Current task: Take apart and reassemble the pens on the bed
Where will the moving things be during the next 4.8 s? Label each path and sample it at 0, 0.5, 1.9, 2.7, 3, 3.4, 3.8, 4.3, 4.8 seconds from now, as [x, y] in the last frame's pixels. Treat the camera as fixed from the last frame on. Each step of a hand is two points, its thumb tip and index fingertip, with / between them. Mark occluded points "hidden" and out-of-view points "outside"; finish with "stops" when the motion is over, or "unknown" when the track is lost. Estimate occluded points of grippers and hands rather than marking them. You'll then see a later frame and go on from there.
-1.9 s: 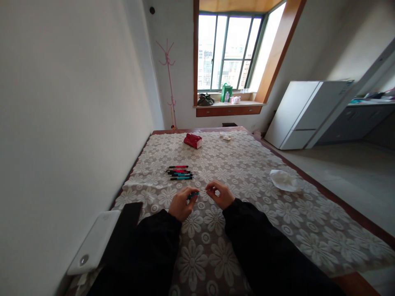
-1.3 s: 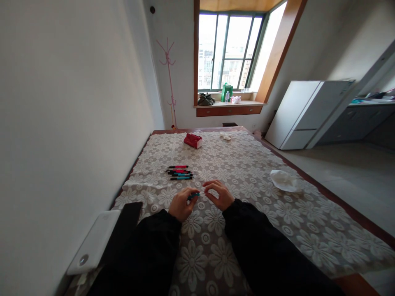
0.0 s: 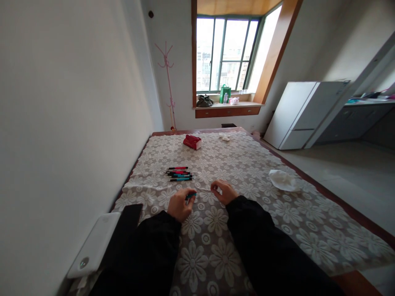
teal pen barrel: [191, 197] [195, 198] [198, 198] [186, 187] [188, 190] [185, 185] [184, 185] [191, 192] [189, 190]
left hand: [194, 198]/[197, 194] [198, 199]/[201, 196] [198, 200]/[200, 195] [189, 189]/[188, 187] [190, 190]/[190, 187] [187, 189]/[187, 185] [185, 188]/[186, 184] [194, 194]/[197, 192] [191, 192]/[194, 189]
right hand: [213, 190]/[212, 191] [204, 195]/[205, 194] [201, 201]/[202, 198] [201, 204]/[196, 194] [198, 212]/[193, 194] [198, 212]/[192, 196] [200, 208]/[193, 201] [205, 194]/[203, 192] [207, 195]/[205, 195]

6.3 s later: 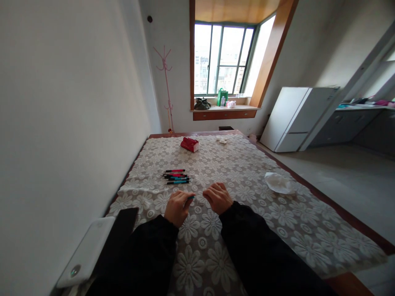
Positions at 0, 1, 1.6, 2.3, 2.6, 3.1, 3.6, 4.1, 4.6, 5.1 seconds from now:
teal pen barrel: [191, 198] [193, 202] [182, 193] [187, 196] [188, 196] [188, 198] [190, 199] [180, 188] [179, 191] [186, 196]
black pen grip section: [189, 197] [189, 197] [189, 197] [189, 197] [189, 197] [189, 197] [189, 197] [189, 197] [188, 195] [205, 178]
left hand: [191, 200]/[196, 196] [194, 203]/[198, 200] [186, 195]/[188, 189] [191, 198]/[193, 194] [191, 198]/[194, 195] [191, 199]/[195, 196] [192, 201]/[196, 195] [180, 190]/[180, 186] [182, 191]/[183, 187] [190, 196]/[192, 193]
right hand: [204, 195]/[204, 197] [200, 200]/[199, 203] [205, 195]/[202, 194] [209, 190]/[207, 189] [210, 189]/[208, 189] [208, 191]/[205, 192] [205, 196]/[202, 198] [202, 198]/[199, 192] [190, 195]/[188, 195] [207, 180]/[207, 176]

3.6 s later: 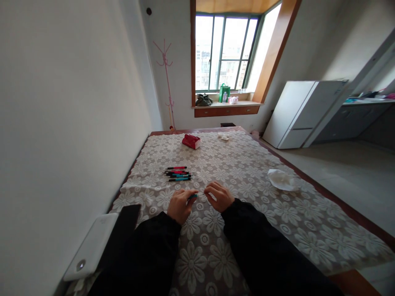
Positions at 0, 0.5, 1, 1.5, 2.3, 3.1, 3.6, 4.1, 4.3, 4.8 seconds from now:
teal pen barrel: [193, 197] [181, 185] [181, 188] [188, 193] [190, 191] [191, 194] [192, 195] [193, 186] stops
black pen grip section: [190, 194] [190, 194] [190, 193] [207, 176] [197, 184] [198, 191] [199, 192] [203, 183] stops
left hand: [195, 198]/[198, 193] [182, 187]/[182, 184] [184, 188]/[185, 184] [192, 193]/[194, 190] [194, 194]/[195, 188] [194, 195]/[195, 193] [195, 196]/[196, 193] [184, 185]/[185, 193] [185, 187]/[183, 186] [181, 184]/[181, 185]
right hand: [207, 193]/[204, 195] [204, 195]/[201, 189] [192, 192]/[190, 192] [209, 177]/[209, 173] [199, 187]/[199, 180] [200, 188]/[199, 184] [200, 188]/[206, 195] [204, 183]/[203, 184] [204, 184]/[206, 190] [202, 187]/[201, 186]

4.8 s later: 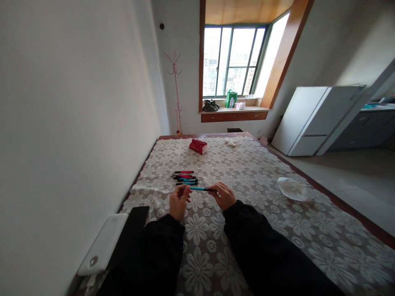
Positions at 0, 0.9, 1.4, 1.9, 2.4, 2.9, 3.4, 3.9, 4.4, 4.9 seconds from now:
teal pen barrel: [199, 189] [197, 191] [194, 191] [192, 191] [186, 195] [187, 196] [204, 185] [229, 178] [226, 180] [231, 183]
black pen grip section: [210, 190] [205, 194] [201, 194] [199, 195] [193, 201] [194, 203] [214, 182] [228, 174] [223, 178] [224, 178]
blue pen barrel: [187, 183] [187, 183] [187, 183] [187, 183] [187, 183] [187, 183] [187, 183] [187, 183] [187, 183] [195, 190]
left hand: [189, 187]/[189, 189] [187, 187]/[186, 187] [182, 185]/[182, 184] [181, 185]/[182, 183] [175, 187]/[176, 194] [174, 184]/[179, 191] [194, 191]/[196, 197] [197, 198]/[198, 192] [185, 194]/[182, 183] [190, 194]/[190, 189]
right hand: [209, 191]/[208, 191] [206, 195]/[206, 199] [204, 198]/[204, 199] [202, 198]/[203, 205] [196, 208]/[197, 205] [197, 210]/[197, 207] [217, 180]/[217, 183] [227, 176]/[230, 176] [228, 184]/[223, 179] [213, 191]/[209, 187]

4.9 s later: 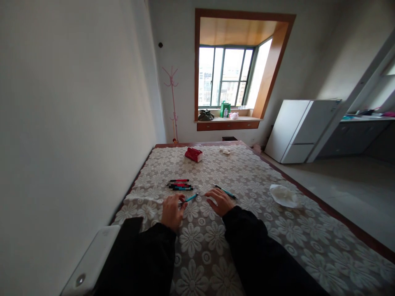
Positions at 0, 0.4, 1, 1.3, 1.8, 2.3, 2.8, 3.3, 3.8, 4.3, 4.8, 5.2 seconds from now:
blue pen barrel: [190, 199] [193, 209] [195, 206] [197, 204] [199, 208] [199, 211] [198, 214] [198, 204] [196, 204] [193, 209] [190, 210] [187, 203]
black pen grip section: hidden hidden hidden hidden hidden hidden hidden [202, 202] [200, 200] [200, 202] [210, 191] [200, 203]
left hand: [185, 204]/[185, 199] [193, 204]/[195, 202] [196, 209]/[193, 203] [193, 206]/[195, 206] [196, 210]/[198, 215] [198, 212]/[197, 221] [198, 212]/[196, 228] [191, 204]/[193, 214] [194, 205]/[196, 212] [196, 207]/[198, 214] [197, 208]/[197, 210] [190, 202]/[190, 201]
right hand: [208, 199]/[204, 196] [195, 213]/[194, 211] [197, 204]/[199, 204] [201, 199]/[206, 206] [199, 204]/[209, 216] [199, 205]/[210, 216] [199, 207]/[210, 219] [198, 207]/[197, 202] [198, 205]/[196, 200] [201, 204]/[199, 194] [211, 192]/[213, 186] [201, 207]/[198, 198]

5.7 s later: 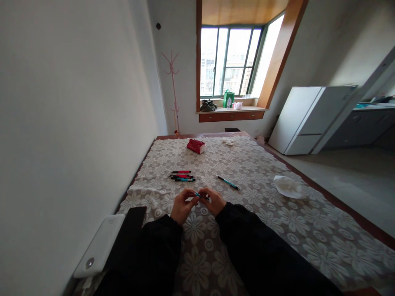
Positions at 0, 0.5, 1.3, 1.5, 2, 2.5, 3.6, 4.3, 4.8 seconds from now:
blue pen barrel: [198, 196] [207, 185] [206, 196] [207, 197] [210, 195] [209, 196] hidden [206, 194] hidden
black pen grip section: [203, 197] [200, 191] [194, 190] stops
thin pen refill: hidden [203, 176] hidden hidden hidden hidden hidden [195, 196] [194, 196]
left hand: [198, 196]/[196, 194] [198, 203]/[201, 195] [192, 196]/[193, 195] [192, 196]/[193, 196] [188, 195]/[188, 195] [184, 201]/[188, 192] [187, 198]/[189, 198] stops
right hand: [199, 198]/[198, 194] [205, 190]/[204, 187] [203, 197]/[200, 195] [205, 198]/[201, 196] [207, 194]/[207, 197] [205, 195]/[204, 197] [206, 196]/[205, 196] [209, 196]/[202, 193] [207, 195]/[203, 197]

